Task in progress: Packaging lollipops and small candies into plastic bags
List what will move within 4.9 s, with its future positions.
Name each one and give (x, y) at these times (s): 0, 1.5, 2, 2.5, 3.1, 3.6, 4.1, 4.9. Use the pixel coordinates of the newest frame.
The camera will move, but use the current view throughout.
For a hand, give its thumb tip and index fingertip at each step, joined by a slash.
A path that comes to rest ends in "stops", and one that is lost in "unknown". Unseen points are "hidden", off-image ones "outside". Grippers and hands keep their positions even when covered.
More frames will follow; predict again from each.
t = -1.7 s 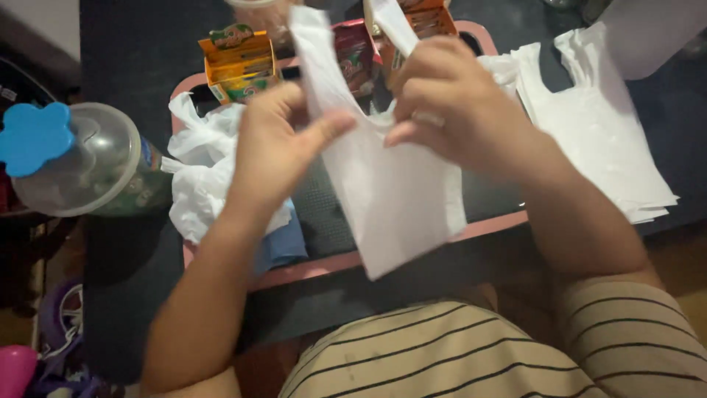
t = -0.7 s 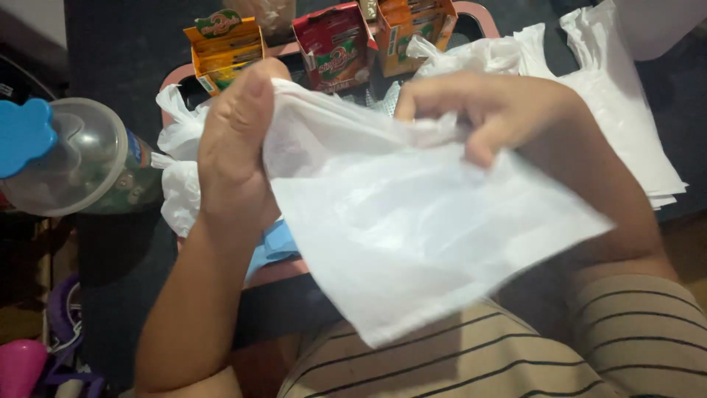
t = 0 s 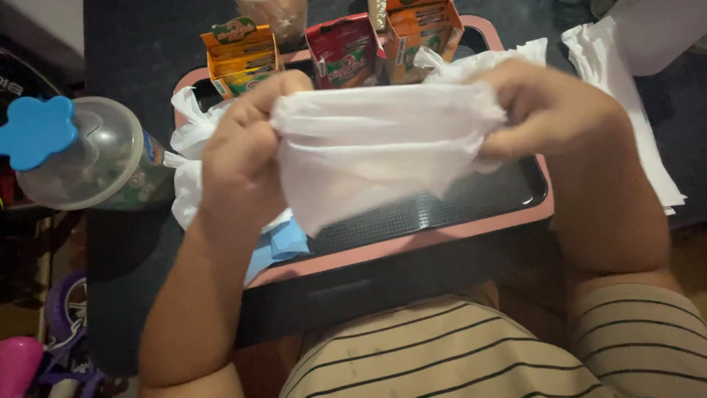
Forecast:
white plastic bag: (381, 144) (402, 202) (401, 210) (402, 203) (401, 206) (401, 201) (404, 196) (396, 192)
clear plastic tub of orange candies: (275, 20) (264, 7) outside outside (336, 130) (348, 107) stops
small clear lid with blue flower handle: hidden outside outside outside (326, 89) outside (483, 29) (484, 30)
left hand: (292, 141)/(295, 140) (377, 249)/(360, 237) (379, 253)/(361, 240) (375, 253)/(364, 234) (374, 254)/(357, 238) (376, 253)/(356, 236) (383, 252)/(359, 229) (356, 213)/(343, 205)
right hand: (475, 166)/(463, 156) (263, 20)/outside outside outside (342, 166)/(325, 62) outside (479, 58)/(501, 7) (365, 107)/(363, 94)

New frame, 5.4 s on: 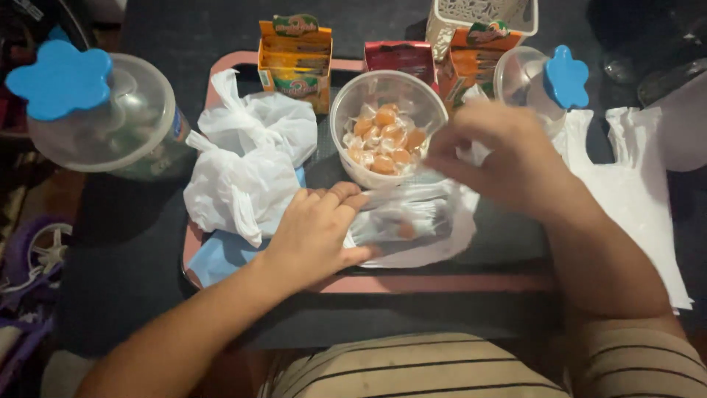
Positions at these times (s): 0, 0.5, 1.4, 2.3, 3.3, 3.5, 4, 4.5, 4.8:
white plastic bag: (411, 224) (413, 231) (411, 236) (412, 234) (415, 235) (415, 231) (412, 247) stops
clear plastic tub of orange candies: (388, 129) (388, 129) (388, 129) (388, 129) (388, 129) (388, 129) (388, 129) (395, 148) (381, 139)
left hand: (371, 253)/(363, 198) (376, 249)/(365, 193) (376, 251)/(367, 195) (372, 252)/(364, 195) (376, 251)/(367, 194) (373, 251)/(367, 192) (362, 192)/(352, 139) (362, 189)/(362, 168) (344, 191)/(342, 173)
right hand: (427, 160)/(436, 158) (426, 155)/(425, 139) (429, 210)/(393, 171) (434, 181)/(401, 132) (426, 199)/(399, 151) (500, 190)/(421, 156) (425, 178)/(422, 166) (402, 207)/(391, 168) (476, 133)/(452, 162)

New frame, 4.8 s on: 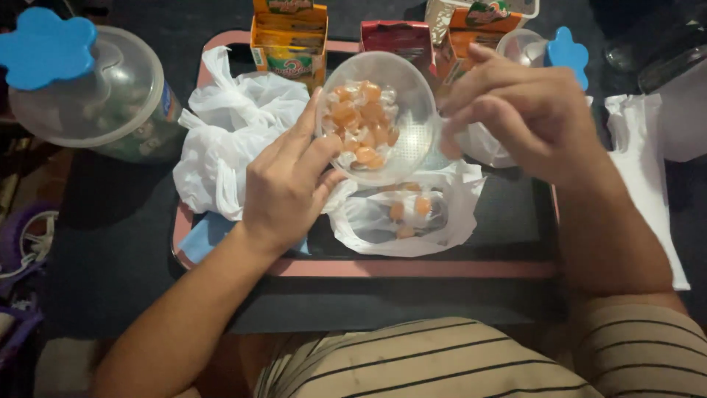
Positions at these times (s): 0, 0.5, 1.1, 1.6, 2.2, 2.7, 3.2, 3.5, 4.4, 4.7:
clear plastic tub of orange candies: (377, 118) (391, 130) (388, 128) (388, 128) (397, 136) (398, 133) (374, 112) (379, 116) (379, 112) (372, 112)
left hand: (337, 171)/(335, 150) (348, 171)/(348, 153) (355, 171)/(347, 151) (351, 175)/(346, 154) (354, 175)/(353, 162) (361, 172)/(366, 149) (337, 168)/(331, 148) (337, 167)/(336, 147) (333, 165)/(334, 144) (338, 160)/(325, 148)
right hand: (472, 104)/(448, 136) (400, 194)/(384, 154) (408, 157)/(403, 140) (441, 143)/(414, 127) (401, 220)/(383, 153) (393, 207)/(384, 153) (412, 189)/(411, 171) (404, 134)/(381, 131) (343, 138)/(339, 116) (369, 135)/(361, 100)

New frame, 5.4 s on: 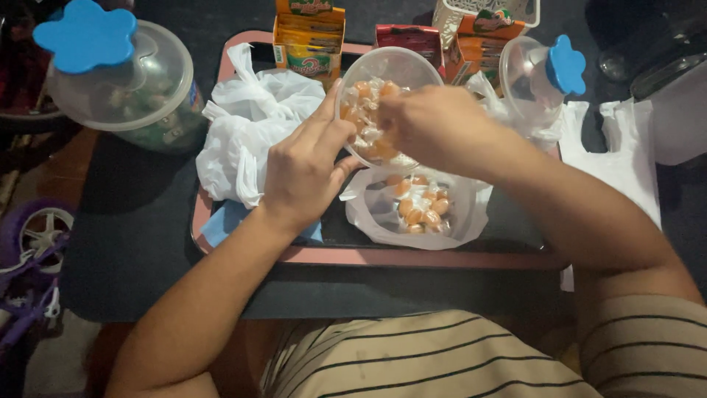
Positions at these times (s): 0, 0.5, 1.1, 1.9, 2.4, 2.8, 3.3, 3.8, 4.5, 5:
white plastic bag: (416, 207) (416, 207) (416, 207) (416, 207) (416, 207) (430, 205) (431, 206) (476, 205) (470, 198) (456, 196)
left hand: (351, 160)/(345, 143) (357, 165)/(350, 142) (363, 160)/(343, 139) (362, 159)/(344, 140) (354, 155)/(343, 103) (362, 187)/(369, 199) (383, 228)/(372, 237) (471, 216)/(439, 224) (449, 171)/(447, 168) (439, 164)/(446, 181)
right hand: (382, 136)/(395, 125) (402, 124)/(396, 111) (424, 147)/(406, 139) (443, 140)/(425, 115) (475, 175)/(465, 174) (502, 170)/(481, 174) (521, 237)/(509, 234) (498, 175)/(473, 182) (460, 163)/(438, 121) (454, 197)/(457, 174)

